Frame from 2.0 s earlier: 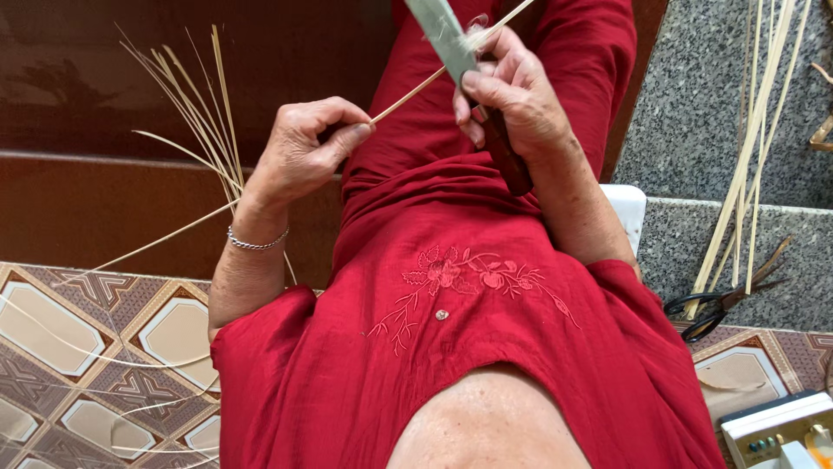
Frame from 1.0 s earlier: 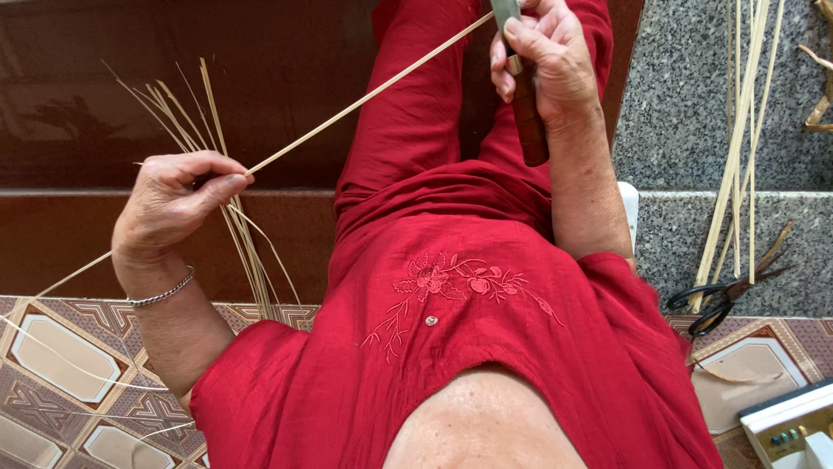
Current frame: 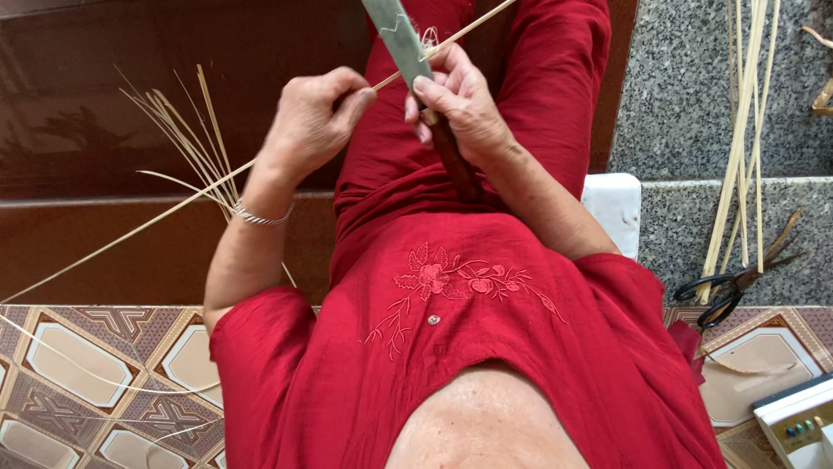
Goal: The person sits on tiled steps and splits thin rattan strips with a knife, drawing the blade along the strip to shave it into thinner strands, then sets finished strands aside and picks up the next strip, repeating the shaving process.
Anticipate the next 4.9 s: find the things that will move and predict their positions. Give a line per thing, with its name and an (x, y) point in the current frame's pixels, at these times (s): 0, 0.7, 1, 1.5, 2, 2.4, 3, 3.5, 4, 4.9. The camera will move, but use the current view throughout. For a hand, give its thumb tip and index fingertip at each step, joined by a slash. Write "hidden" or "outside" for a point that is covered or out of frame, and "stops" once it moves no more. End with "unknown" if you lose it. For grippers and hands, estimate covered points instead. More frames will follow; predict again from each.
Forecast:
broad knife with wooden handle: (423, 94) (500, 60) (431, 93) (481, 73) (498, 62) (506, 56) (513, 56) (438, 89) (466, 81) (510, 67)
long thin rattan strip: (379, 87) (313, 110) (332, 110) (293, 136) (253, 152) (237, 157) (226, 161) (288, 158) (271, 160) (295, 117)
left hand: (372, 90)/(368, 88) (306, 116)/(308, 118) (322, 116)/(327, 114) (281, 145)/(287, 140) (240, 159)/(245, 152) (222, 164)/(227, 157) (216, 167)/(216, 161) (403, 78)/(405, 72) (388, 95)/(388, 95) (285, 125)/(289, 120)
right hand: (421, 79)/(423, 63) (504, 23)/(497, 4) (430, 79)/(426, 59) (482, 43)/(483, 23) (497, 28)/(499, 14) (507, 24)/(503, 6) (517, 22)/(520, 8) (434, 79)/(435, 55) (463, 56)/(465, 33) (514, 31)/(511, 13)

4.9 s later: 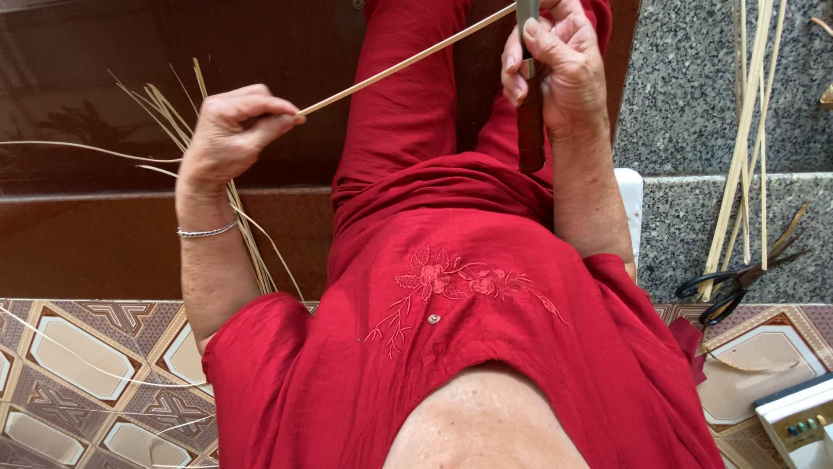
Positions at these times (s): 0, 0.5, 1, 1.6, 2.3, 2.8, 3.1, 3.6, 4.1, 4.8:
broad knife with wooden handle: (530, 61) (559, 51) (489, 66) (529, 62) (587, 65) (518, 84) (562, 70) (532, 101) stops
long thin rattan strip: (306, 112) (232, 120) (370, 99) (283, 98) (292, 84) (266, 116) (251, 113) (252, 113) (251, 94) (249, 92)
left hand: (295, 120)/(299, 115) (222, 130)/(219, 122) (362, 92)/(356, 56) (388, 69)/(386, 69) (392, 46)/(387, 47) (453, 37)/(467, 37) (487, 37)/(483, 43) (492, 48)/(484, 46) (497, 53)/(486, 59) (498, 54)/(485, 58)
right hand: (536, 24)/(533, 4) (569, 11)/(561, 22) (488, 44)/(499, 23) (537, 27)/(537, 10) (638, 13)/(579, 21) (542, 67)/(500, 23) (599, 29)/outside (568, 73)/(514, 41) (571, 81)/(508, 50) (566, 87)/(511, 52)

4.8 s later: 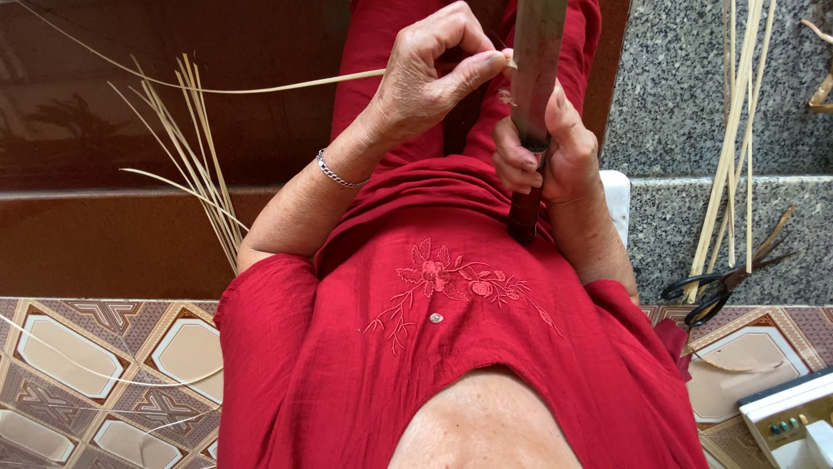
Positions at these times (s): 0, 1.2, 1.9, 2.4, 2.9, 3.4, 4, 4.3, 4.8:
long thin rattan strip: (254, 91) (259, 133) (265, 139) (264, 138) (265, 120) (264, 121) (257, 124) (257, 126) (258, 107)
left hand: (501, 58)/(488, 61) (496, 68)/(493, 68) (507, 68)/(505, 68) (512, 64)/(503, 64) (509, 71)/(506, 71) (508, 68)/(500, 76) (497, 71)/(490, 78) (497, 69)/(496, 69) (493, 69)/(475, 72)
right hand: (567, 92)/(514, 57) (573, 85)/(522, 58) (580, 96)/(522, 58) (583, 91)/(524, 55) (583, 88)/(523, 64) (582, 90)/(520, 71) (566, 84)/(511, 71) (569, 78)/(512, 65) (565, 76)/(496, 70)

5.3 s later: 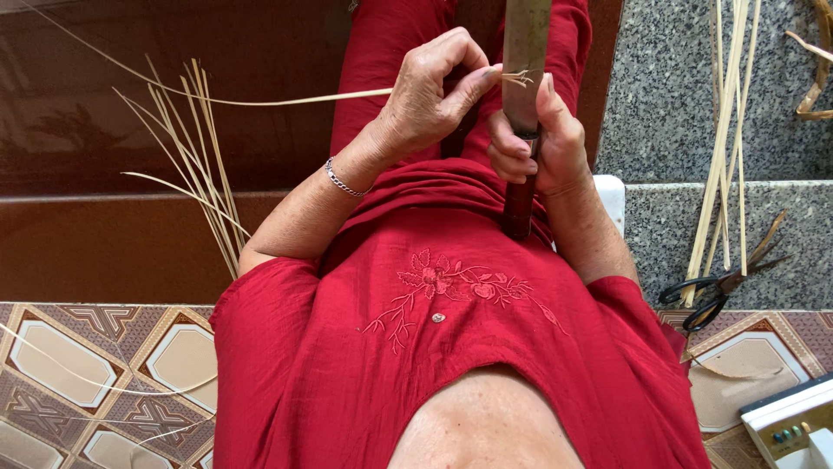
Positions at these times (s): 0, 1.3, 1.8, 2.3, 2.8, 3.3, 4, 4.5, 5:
broad knife with wooden handle: (522, 104) (516, 106) (523, 97) (511, 106) (500, 104) (508, 98) (511, 104) (505, 108) (523, 108)
long thin rattan strip: (260, 104) (259, 114) (260, 115) (258, 120) (255, 120) (270, 124) (280, 106) (281, 121) (309, 108)
left hand: (499, 72)/(475, 75) (486, 74)/(473, 78) (483, 65)/(479, 65) (483, 70)/(462, 78) (475, 73)/(455, 80) (464, 70)/(465, 76) (475, 76)/(467, 83) stops
right hand: (557, 79)/(504, 84) (549, 88)/(497, 82) (561, 77)/(500, 63) (544, 85)/(483, 77) (529, 77)/(483, 86) (541, 74)/(489, 72) (543, 82)/(490, 79) (534, 83)/(478, 95) (557, 83)/(494, 71)

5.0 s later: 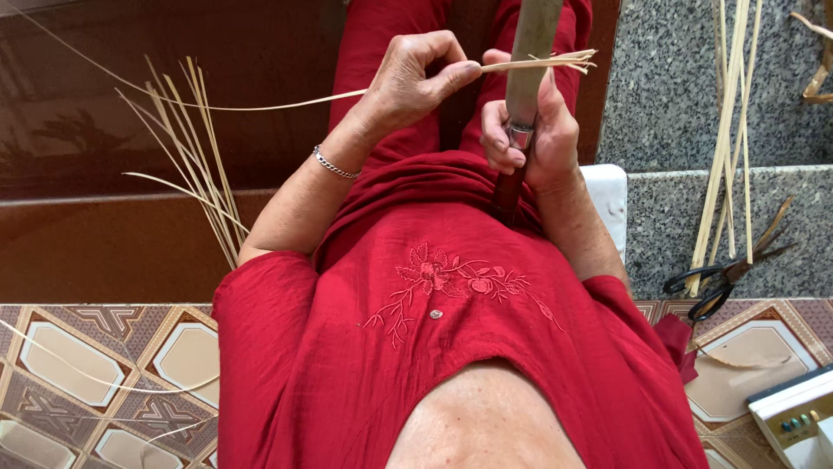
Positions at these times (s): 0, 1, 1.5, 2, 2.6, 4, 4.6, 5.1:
broad knife with wooden handle: (523, 96) (500, 137) (486, 343) (683, 182) (676, 89) (540, 60) (584, 3) outside
long thin rattan strip: (306, 102) (340, 96) (419, 173) (359, 136) (364, 81) (366, 59) (365, 0) outside
left hand: (475, 66)/(459, 73) (470, 142)/(462, 139) (466, 265)/(481, 266) (497, 208)/(480, 190) (488, 115)/(482, 109) (494, 44)/(455, 47) outside outside
right hand: (558, 70)/(493, 59) (544, 152)/(512, 162) (574, 320)/(503, 297) (726, 180)/(617, 168) (758, 33)/(679, 49) (573, 49)/(526, 47) outside outside

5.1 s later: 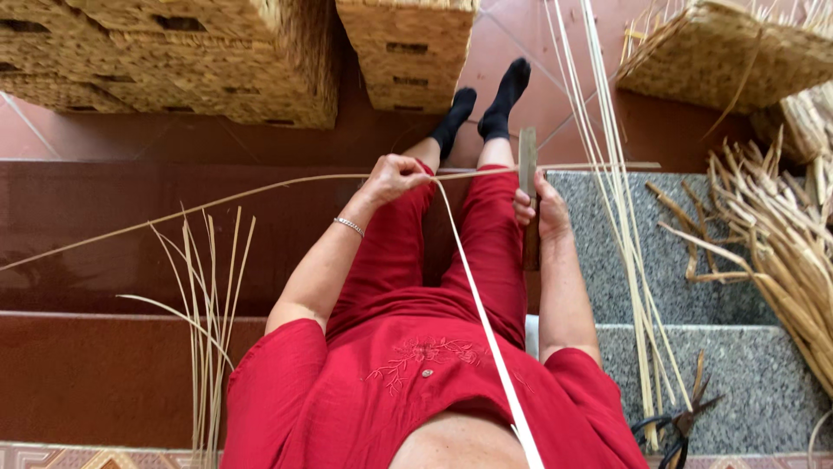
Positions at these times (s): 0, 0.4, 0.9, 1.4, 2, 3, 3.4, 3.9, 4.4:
broad knife with wooden handle: (528, 195) (542, 194) (526, 187) (500, 247) (491, 357) (595, 199) (600, 212) (519, 211) (522, 197)
long thin rattan strip: (358, 176) (361, 169) (399, 151) (375, 191) (437, 308) (465, 203) (460, 191) (456, 185) (451, 186)
left hand: (439, 174)/(430, 173) (438, 165)/(429, 161) (484, 144)/(478, 143) (479, 246)/(471, 247) (433, 285)/(426, 265) (466, 200)/(461, 195) (459, 193)/(454, 188) (448, 186)/(443, 186) (447, 186)/(445, 186)
right hand: (536, 156)/(514, 159) (554, 151)/(527, 155) (551, 160)/(509, 150) (528, 269)/(492, 277) (548, 339)/(484, 336) (633, 179)/(589, 163) (628, 201)/(584, 164) (540, 193)/(497, 191) (544, 172)/(508, 171)

